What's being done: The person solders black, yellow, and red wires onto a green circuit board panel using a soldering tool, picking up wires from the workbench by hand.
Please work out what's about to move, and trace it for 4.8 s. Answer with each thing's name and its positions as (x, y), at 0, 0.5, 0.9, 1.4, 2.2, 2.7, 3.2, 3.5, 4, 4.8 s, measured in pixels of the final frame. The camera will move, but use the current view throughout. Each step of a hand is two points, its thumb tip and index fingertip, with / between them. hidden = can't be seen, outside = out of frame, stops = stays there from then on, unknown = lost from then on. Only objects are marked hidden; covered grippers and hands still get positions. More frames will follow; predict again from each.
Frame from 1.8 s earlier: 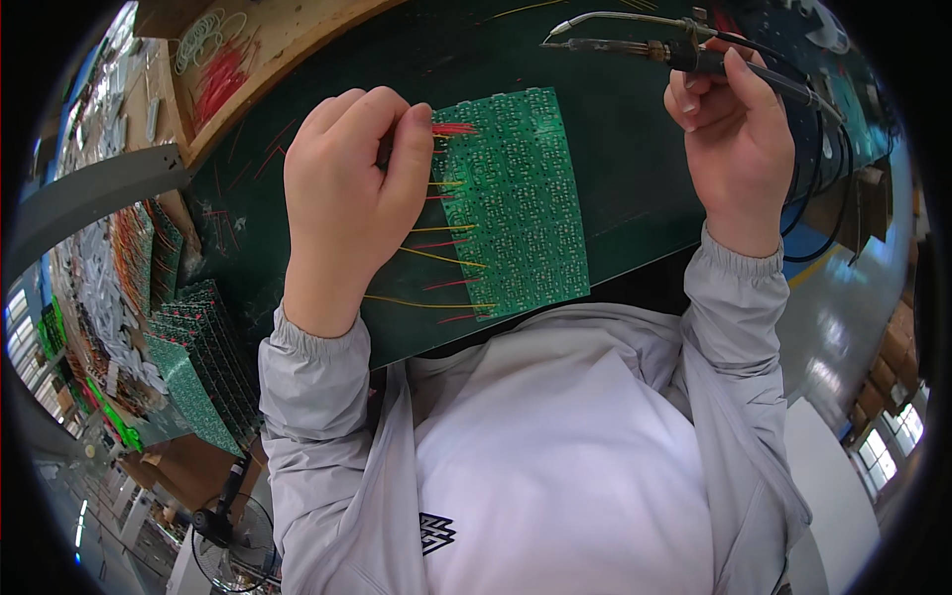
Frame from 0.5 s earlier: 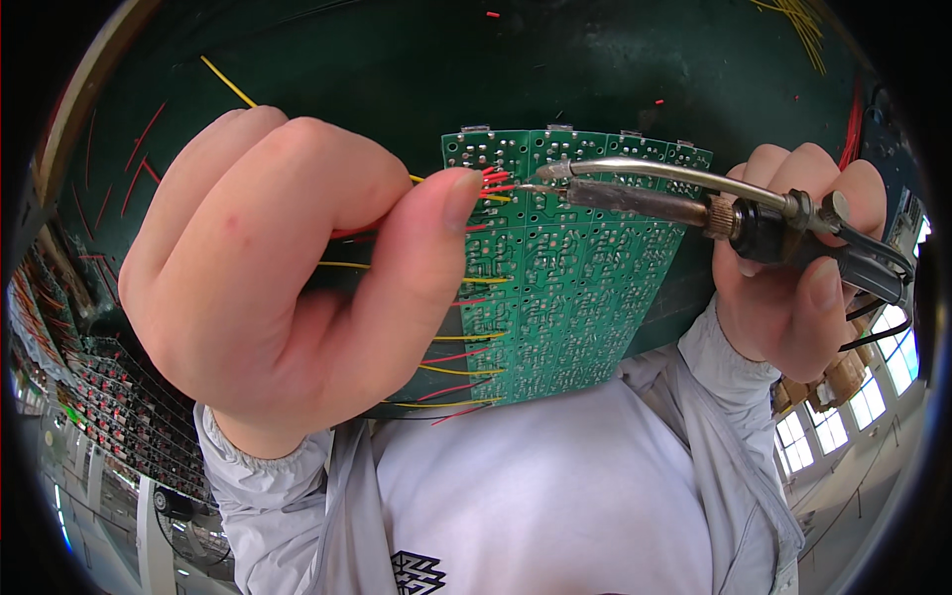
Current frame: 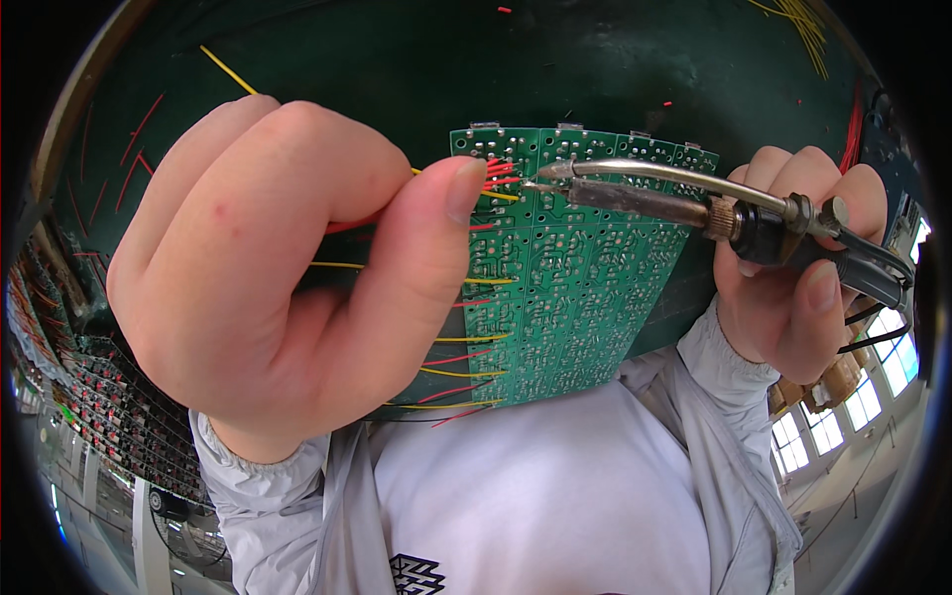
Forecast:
soldering iron with solder feed tube: (753, 228) (776, 231) (754, 232) (755, 230) (778, 233) (800, 206) (818, 186) (793, 233) (751, 258) (739, 247)
bunch of red wires: (488, 174) (483, 178) (480, 179) (481, 183) (481, 184) (449, 179) (472, 249) (483, 283) (454, 266) (462, 252)
left hand: (446, 156)/(386, 204) (447, 159)/(387, 206) (435, 156)/(380, 210) (436, 160)/(378, 216) (435, 160)/(383, 207) (401, 157)/(368, 168) (34, 379)/(51, 345) (445, 257)/(416, 275) (398, 240)/(379, 248) (389, 237)/(374, 227)
right hand: (815, 290)/(827, 234) (831, 292)/(836, 238) (815, 297)/(826, 239) (816, 295)/(827, 241) (836, 294)/(842, 243) (858, 280)/(854, 218) (867, 253)/(862, 183) (851, 287)/(848, 232) (824, 335)/(827, 259) (803, 310)/(805, 236)

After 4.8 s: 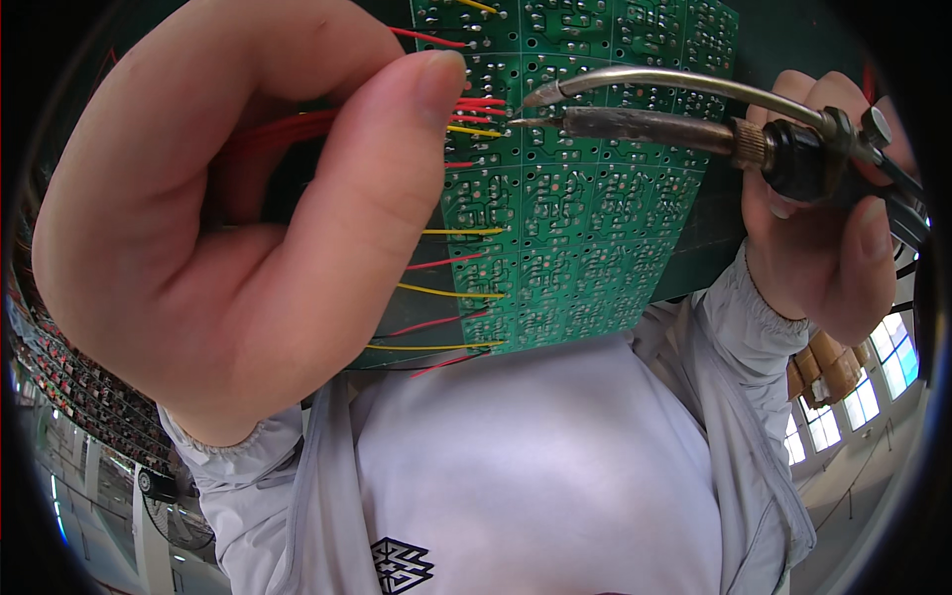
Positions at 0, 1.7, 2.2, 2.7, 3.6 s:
soldering iron with solder feed tube: (785, 156) (862, 161) (787, 223) (762, 226) (745, 217)
bunch of red wires: (452, 110) (313, 45) (480, 280) (455, 235) (452, 248)
left hand: (357, 89)/(339, 74) (237, 29)/(223, 29) (455, 271)/(420, 282) (430, 207)/(391, 226) (420, 217)/(386, 235)
right hand: (863, 229)/(853, 146) (904, 231)/(879, 138) (852, 287)/(857, 243) (832, 296)/(843, 235) (821, 296)/(835, 236)

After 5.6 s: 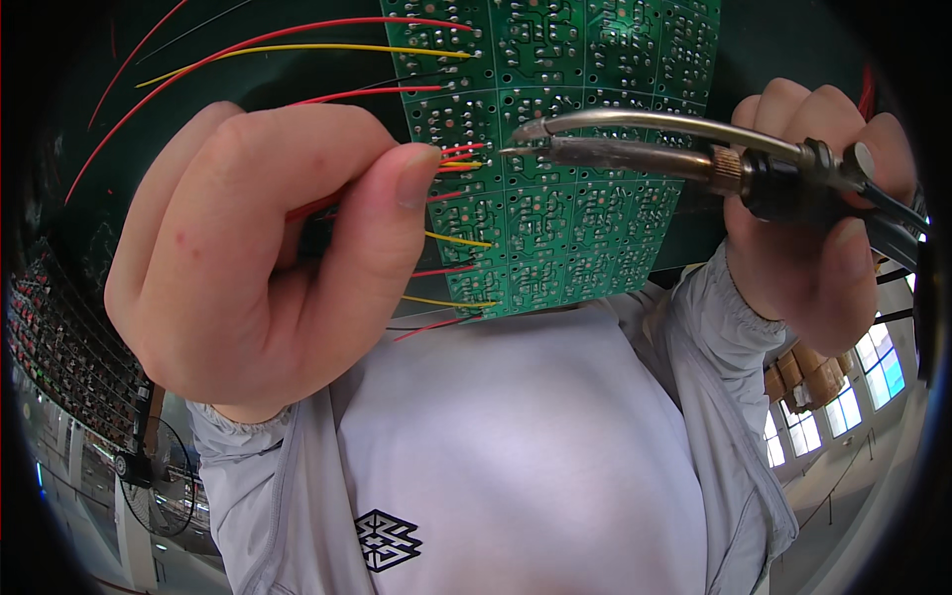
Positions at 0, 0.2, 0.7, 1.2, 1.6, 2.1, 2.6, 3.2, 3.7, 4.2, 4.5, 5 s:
soldering iron with solder feed tube: (766, 180) (797, 169) (800, 165) (787, 148) (789, 203) (758, 220) (716, 250) (717, 237) (716, 234) (754, 229) (761, 226) (747, 260)
bunch of red wires: (442, 158) (448, 155) (486, 146) (426, 150) (65, 301) (433, 270) (439, 287) (453, 279) (455, 279) (457, 279) (445, 274) (109, 374)
left hand: (402, 131)/(368, 140) (411, 134)/(376, 143) (446, 124)/(415, 131) (392, 111)/(344, 107) (46, 328)/(56, 323) (396, 240)/(370, 272) (399, 252)/(371, 279) (420, 243)/(390, 270) (421, 243)/(386, 272) (425, 238)/(392, 272) (405, 231)/(374, 263) (95, 397)/(102, 340)
right hand: (841, 264)/(852, 196) (869, 255)/(875, 194) (860, 232)/(857, 165) (860, 226)/(852, 164) (875, 271)/(882, 214) (834, 280)/(833, 225) (789, 324)/(810, 242) (783, 319)/(808, 229) (783, 315)/(802, 230) (826, 302)/(837, 231) (830, 298)/(837, 237) (805, 318)/(816, 276)

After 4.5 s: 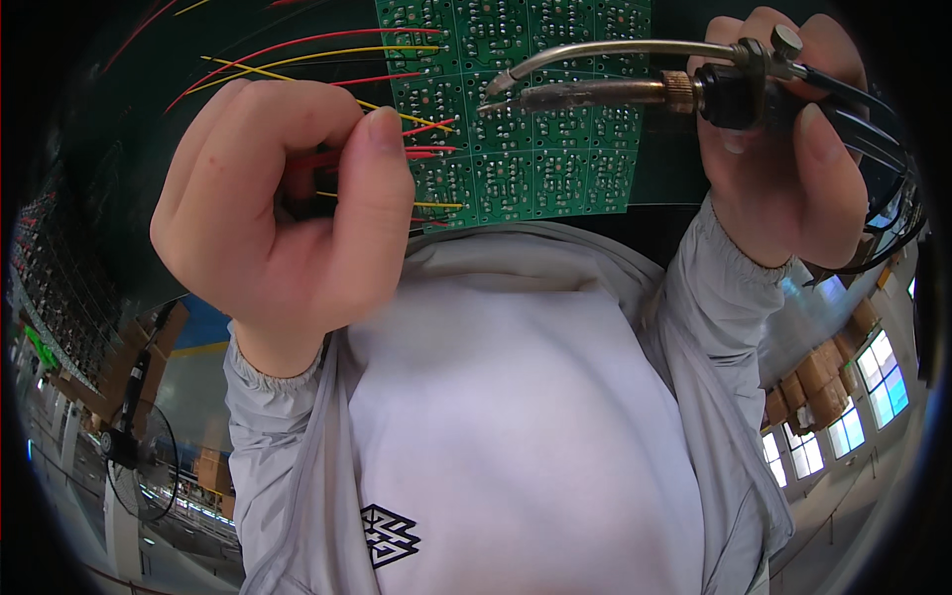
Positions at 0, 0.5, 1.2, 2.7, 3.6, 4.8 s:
soldering iron with solder feed tube: (720, 95) (724, 151) (665, 181) (644, 190) (652, 194) (666, 187)
bunch of red wires: (409, 146) (92, 235) (399, 218) (411, 216) stops
left hand: (375, 100)/(346, 130) (73, 243)/(96, 208) (369, 192)/(356, 213) (383, 195)/(366, 216) (382, 194)/(363, 219) (377, 202)/(362, 223)
right hand: (816, 162)/(794, 84) (803, 214)/(798, 154) (744, 227)/(740, 157) (724, 258)/(718, 166) (729, 259)/(735, 180) (739, 258)/(742, 183)

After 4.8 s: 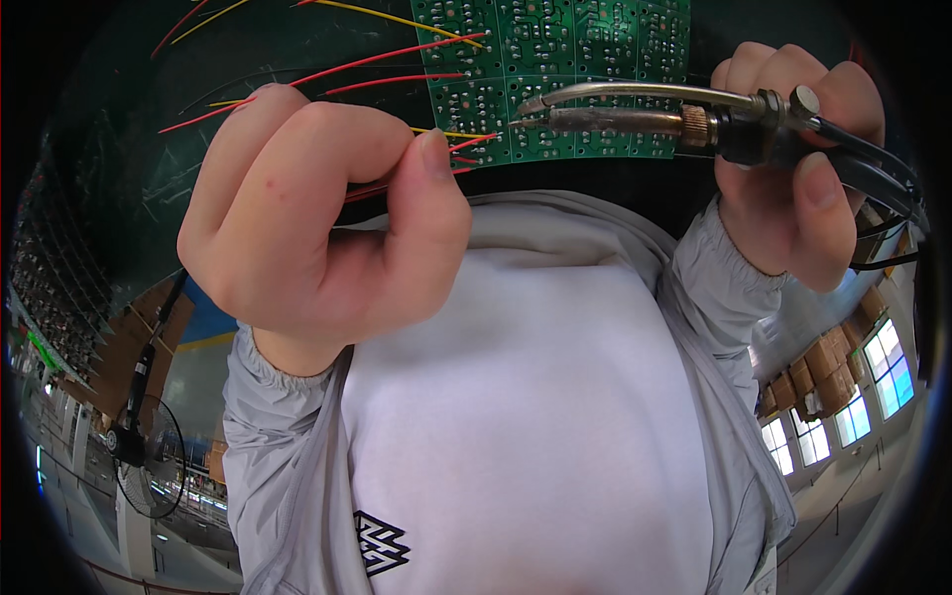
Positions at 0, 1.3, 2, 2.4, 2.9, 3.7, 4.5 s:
soldering iron with solder feed tube: (736, 131) (725, 140) (723, 134) (745, 136) (745, 132) (753, 126) (761, 111)
bunch of red wires: (452, 150) (451, 144) (456, 139) (457, 140) (453, 137) (447, 131) hidden
left hand: (415, 126)/(394, 150) (434, 115)/(397, 140) stops
right hand: (812, 209)/(811, 132) (799, 217)/(806, 135) (800, 217)/(804, 128) (818, 221)/(813, 141) (823, 219)/(814, 140) (828, 200)/(821, 129) (748, 124)/(747, 106)

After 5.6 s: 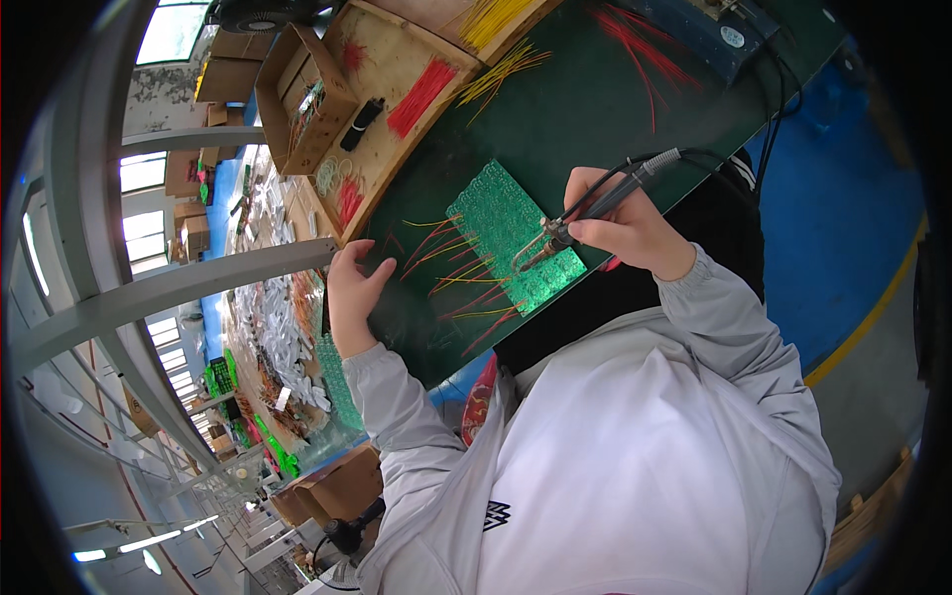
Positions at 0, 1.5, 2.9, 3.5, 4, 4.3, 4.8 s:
left hand: (387, 259)/(368, 244) (390, 219)/(374, 204) (382, 220)/(370, 210) (382, 216)/(370, 212) (369, 224)/(359, 226) (359, 230)/(348, 229) (356, 226)/(350, 223)
right hand: (575, 231)/(580, 223) (576, 237)/(583, 230) (575, 237)/(580, 227) (574, 237)/(579, 227) (579, 237)/(584, 229) (585, 234)/(591, 227) (591, 217)/(595, 203)

